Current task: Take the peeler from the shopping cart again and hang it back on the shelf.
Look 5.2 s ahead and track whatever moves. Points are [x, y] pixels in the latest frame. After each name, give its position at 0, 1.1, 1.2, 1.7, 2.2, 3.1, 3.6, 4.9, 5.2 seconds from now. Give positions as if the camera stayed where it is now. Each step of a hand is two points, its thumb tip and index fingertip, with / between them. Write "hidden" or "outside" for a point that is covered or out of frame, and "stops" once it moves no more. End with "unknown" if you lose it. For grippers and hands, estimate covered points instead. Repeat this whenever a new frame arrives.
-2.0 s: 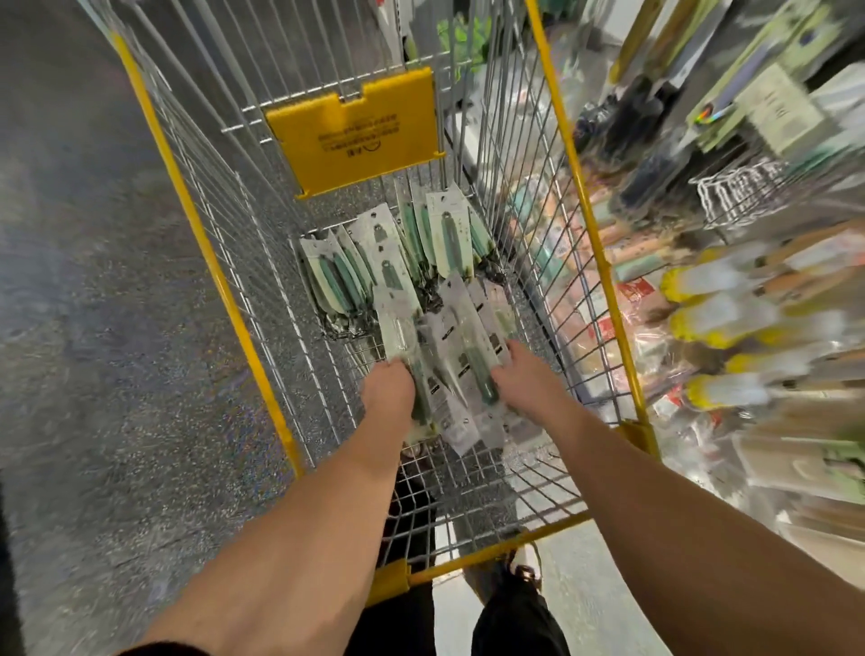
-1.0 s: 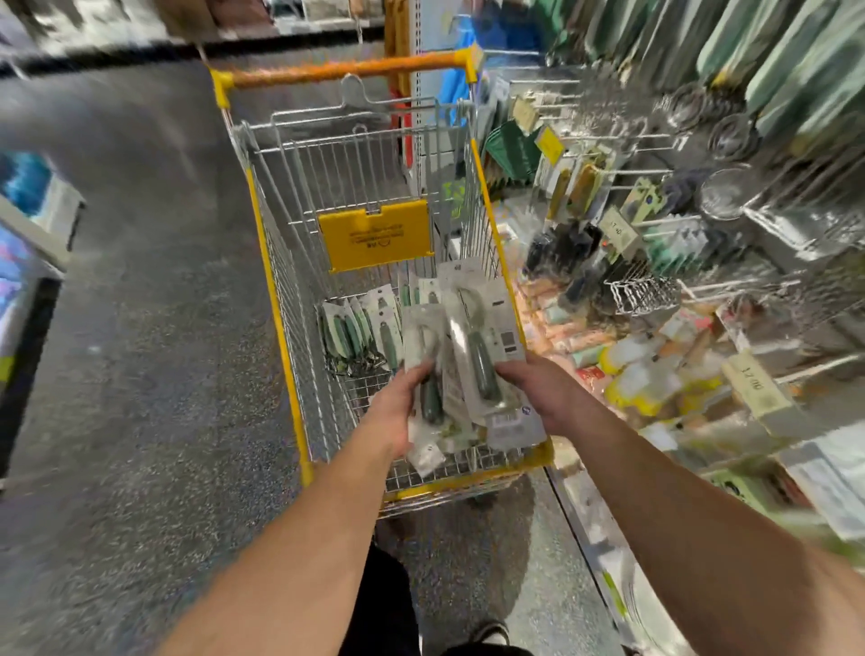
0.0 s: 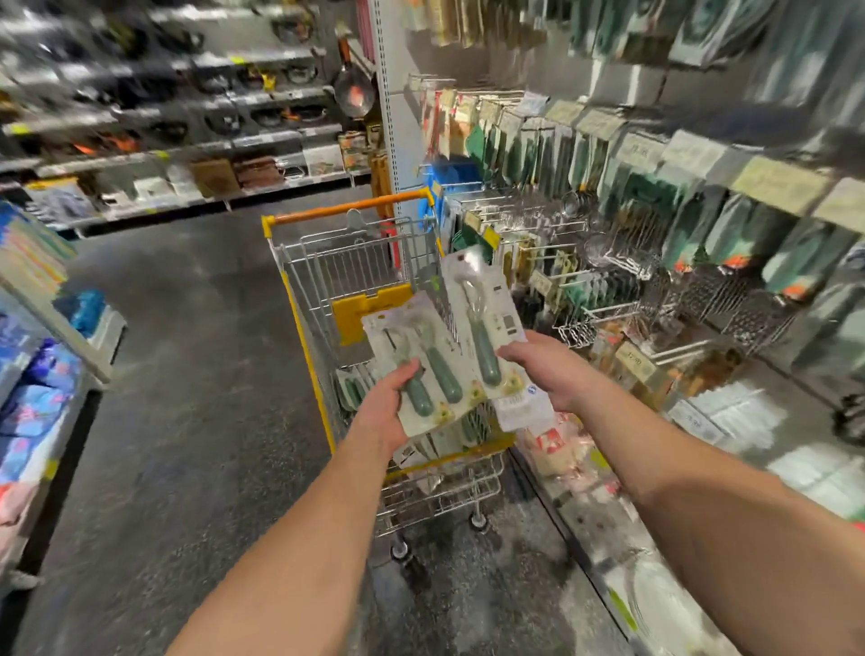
packaged green peeler: [478, 325] outside hidden hidden hidden hidden hidden hidden hidden
packaged green peeler: [435, 356] outside outside hidden hidden hidden hidden hidden hidden
left hand: [424, 365]/[434, 366] outside unknown

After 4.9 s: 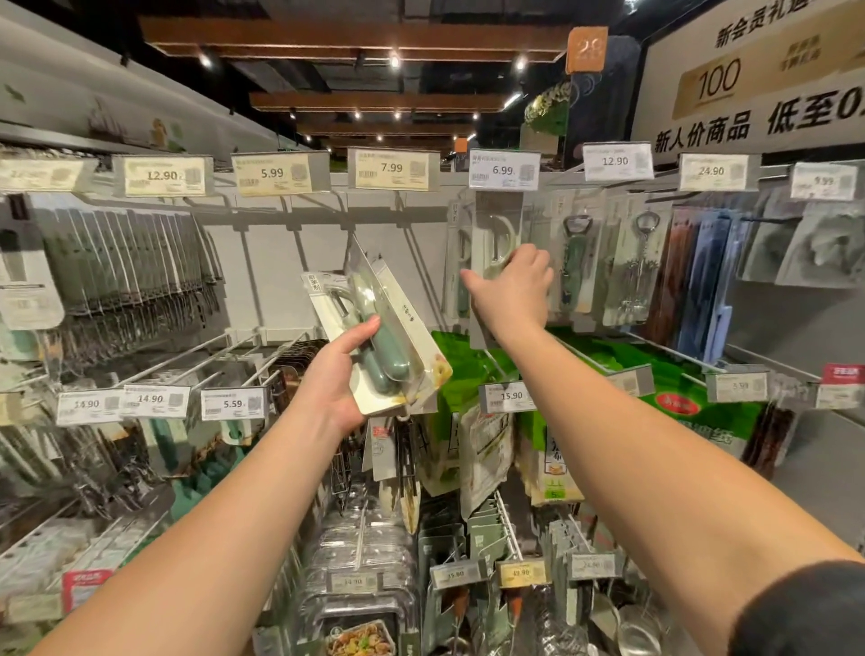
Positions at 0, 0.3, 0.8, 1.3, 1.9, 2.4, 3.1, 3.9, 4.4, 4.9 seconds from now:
packaged green peeler: [495, 266] [487, 265] [473, 254] [469, 251] [464, 263] stops
packaged green peeler: [393, 331] [399, 312] [403, 293] [412, 285] [392, 306] [389, 365] [421, 371] [476, 329] [510, 278] [497, 271]
packaged green peeler: [374, 345] [379, 334] [380, 325] [384, 323] [369, 337] [372, 386] [400, 390] [411, 349] [421, 346] [407, 343]
packaged green peeler: hidden hidden hidden hidden hidden [350, 382] [371, 392] [370, 353] [382, 352] [369, 342]
left hand: [392, 325]/[390, 329] [395, 314]/[395, 319] [394, 307]/[391, 311] [397, 306]/[398, 309] [389, 321]/[390, 325] [392, 367]/[405, 366] [400, 382]/[414, 380] [407, 359]/[412, 355] [414, 353]/[422, 351] [399, 343]/[404, 342]
right hand: [464, 267]/[516, 256] [462, 273]/[509, 257] [454, 268]/[500, 248] [445, 264]/[490, 251] [421, 271]/[433, 276] [393, 375]/[415, 339] [421, 380]/[450, 357] [479, 358]/[489, 346] [493, 307]/[525, 281] [478, 301]/[501, 286]

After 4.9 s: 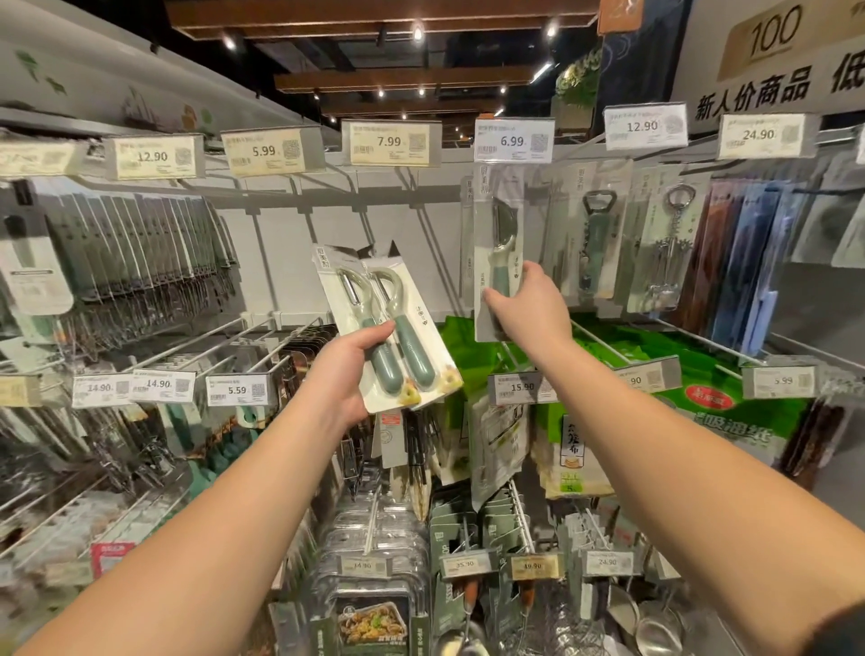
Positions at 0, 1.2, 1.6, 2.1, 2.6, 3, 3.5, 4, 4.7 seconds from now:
packaged green peeler: [499, 254] [483, 236] [468, 243] [468, 243] [468, 243] [468, 243] [468, 243] [468, 243] hidden
packaged green peeler: [408, 331] [407, 309] [396, 326] [422, 352] [471, 339] [509, 287] [508, 258] [503, 253] [487, 244]
packaged green peeler: [368, 330] [371, 313] [356, 324] [384, 361] [396, 351] [405, 332] [399, 323] [404, 318] [394, 318]
left hand: [399, 331]/[405, 330] [400, 311]/[404, 313] [387, 324]/[393, 325] [414, 372]/[423, 363] [425, 371]/[424, 362] [431, 346]/[429, 336] [425, 333]/[423, 325] [428, 326]/[427, 320] [418, 319]/[415, 316]
right hand: [487, 287]/[513, 270] [475, 269]/[501, 258] [452, 270]/[455, 273] [409, 389]/[440, 341] [474, 378]/[490, 351] [503, 323]/[527, 295] [500, 299]/[527, 271] [496, 293]/[519, 269] [480, 284]/[498, 264]

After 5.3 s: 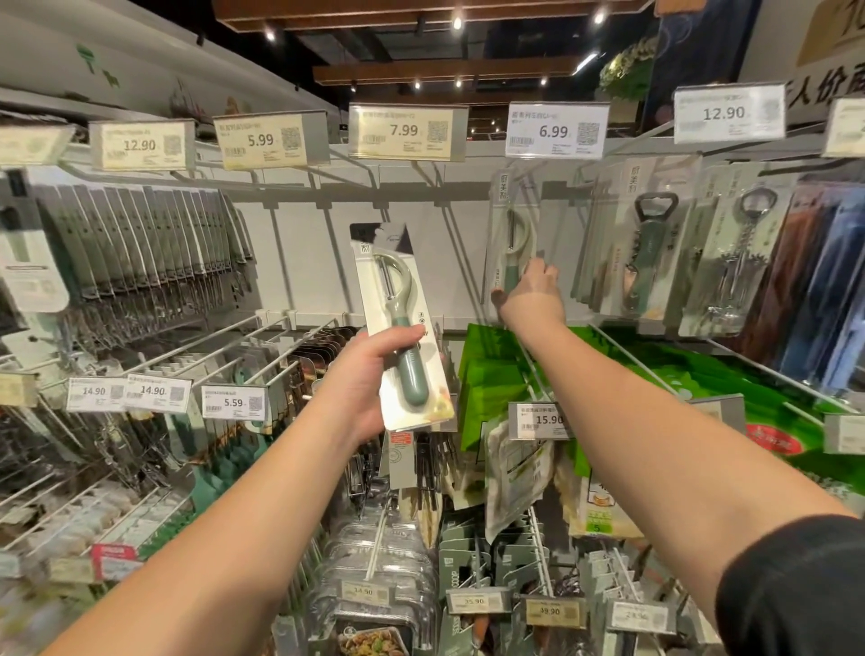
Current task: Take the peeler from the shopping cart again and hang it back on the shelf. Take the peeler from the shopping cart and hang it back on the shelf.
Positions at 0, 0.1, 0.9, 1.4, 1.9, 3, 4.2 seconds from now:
packaged green peeler: [401, 331] [405, 330] [528, 308] [546, 281] [531, 264] [519, 248] hidden
left hand: [430, 337]/[428, 333] [431, 337]/[429, 333] [506, 332]/[520, 334] [518, 306]/[528, 304] [508, 286]/[511, 288] [489, 286]/[494, 273] outside
right hand: [499, 292]/[531, 269] [500, 289]/[529, 268] [515, 384]/[548, 342] [531, 352]/[566, 311] [517, 323]/[555, 289] [509, 305]/[550, 272] outside

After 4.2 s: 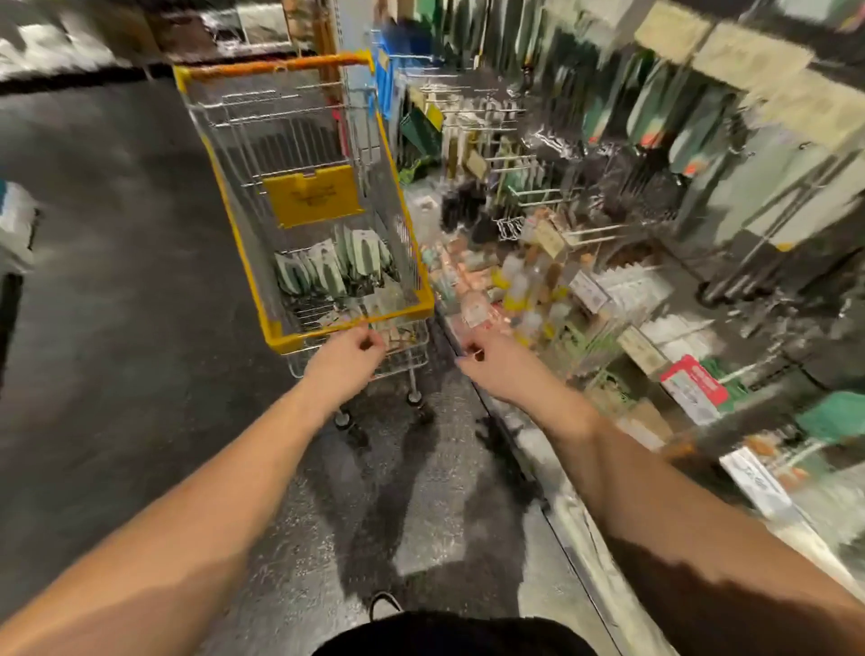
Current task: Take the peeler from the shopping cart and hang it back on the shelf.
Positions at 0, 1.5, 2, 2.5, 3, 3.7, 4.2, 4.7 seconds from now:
packaged green peeler: hidden hidden hidden hidden [361, 322] [361, 306] [388, 299] [382, 307]
left hand: [380, 339]/[382, 349] [347, 328]/[345, 333] [338, 326]/[345, 335] [338, 324]/[351, 326] [351, 309]/[363, 327] [347, 309]/[358, 318] [371, 301]/[365, 317] [371, 286]/[362, 314]
right hand: [457, 360]/[459, 353] [377, 295]/[391, 301] [337, 334]/[353, 331] [336, 322]/[352, 328] [347, 317]/[348, 331] [349, 291]/[358, 308] [378, 300]/[400, 288] [377, 305]/[383, 305]

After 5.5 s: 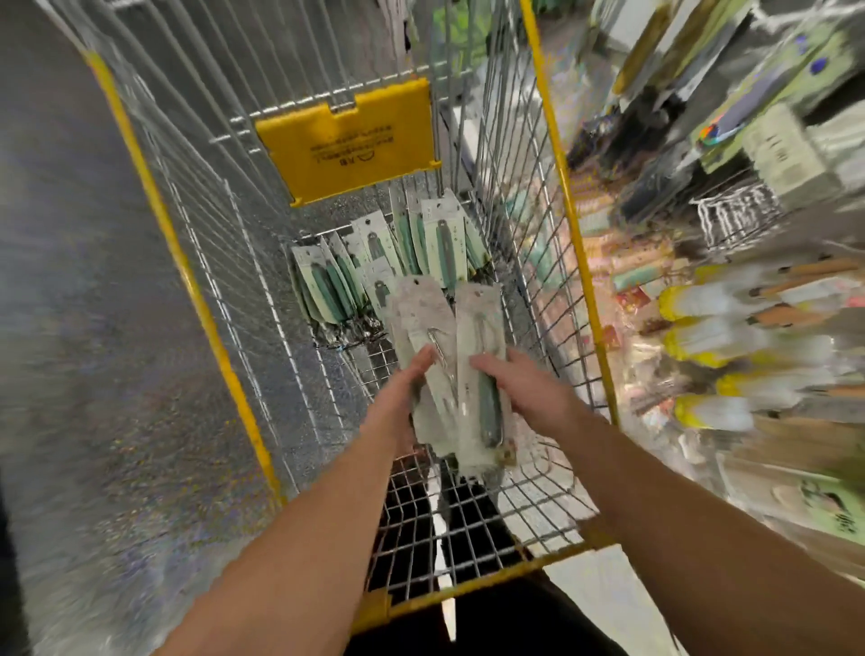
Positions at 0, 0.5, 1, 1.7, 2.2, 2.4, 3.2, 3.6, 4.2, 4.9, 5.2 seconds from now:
packaged green peeler: [482, 377] [546, 391] outside hidden hidden hidden hidden hidden hidden hidden hidden
bunch of packaged peelers: [427, 365] [443, 417] outside hidden hidden hidden hidden hidden hidden hidden hidden
left hand: [440, 351]/[450, 367] [414, 348]/[478, 357] outside unknown
right hand: [462, 358]/[469, 356] [500, 355]/[507, 326] outside unknown

